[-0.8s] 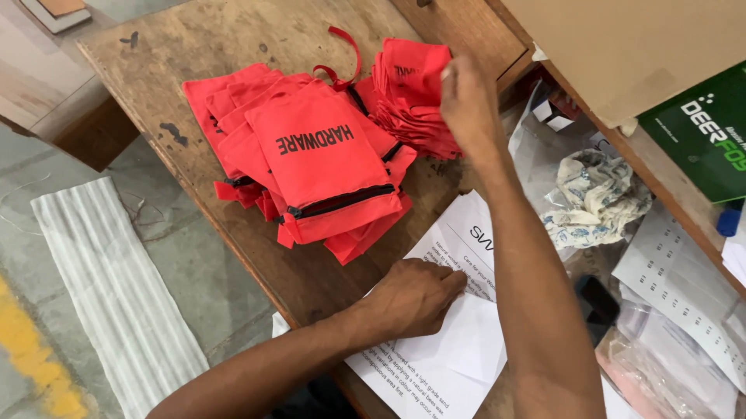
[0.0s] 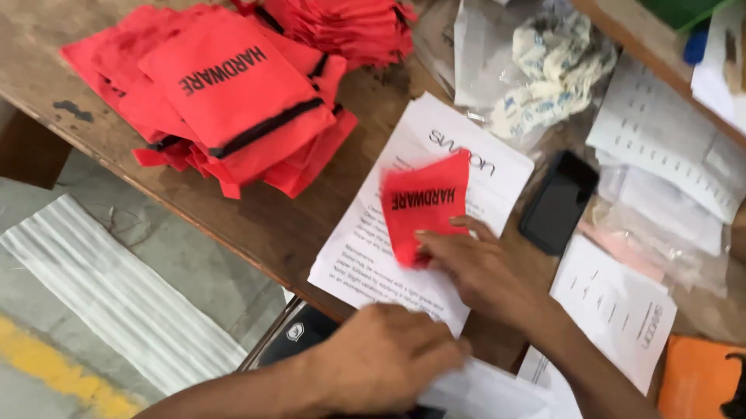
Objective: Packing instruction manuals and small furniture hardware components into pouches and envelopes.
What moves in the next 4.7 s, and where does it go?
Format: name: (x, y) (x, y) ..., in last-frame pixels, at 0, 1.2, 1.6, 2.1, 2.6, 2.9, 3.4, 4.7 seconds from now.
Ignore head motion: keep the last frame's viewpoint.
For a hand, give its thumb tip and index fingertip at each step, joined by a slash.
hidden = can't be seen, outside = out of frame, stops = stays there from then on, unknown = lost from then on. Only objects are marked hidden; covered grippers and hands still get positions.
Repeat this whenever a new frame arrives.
red HARDWARE zip pouch: (427, 207) (473, 207) (455, 230) (427, 204) (431, 203) (429, 204) (426, 196) (450, 190)
folded white paper sheet: (487, 393) (539, 270) (539, 270) (559, 191) (510, 287) (509, 293) (475, 288) (489, 286)
left hand: (426, 376)/(459, 347) (492, 263)/(510, 253) (473, 285)/(490, 273) (450, 269)/(426, 257) (459, 260)/(453, 239) (449, 244)/(443, 242) (458, 245)/(452, 237) (447, 266)/(470, 243)
right hand: (460, 260)/(441, 232) (532, 289)/(515, 276) (517, 269)/(506, 262) (534, 235)/(542, 216) (492, 316)/(500, 298) (493, 321)/(501, 302) (462, 321)/(459, 299) (467, 307)/(465, 280)

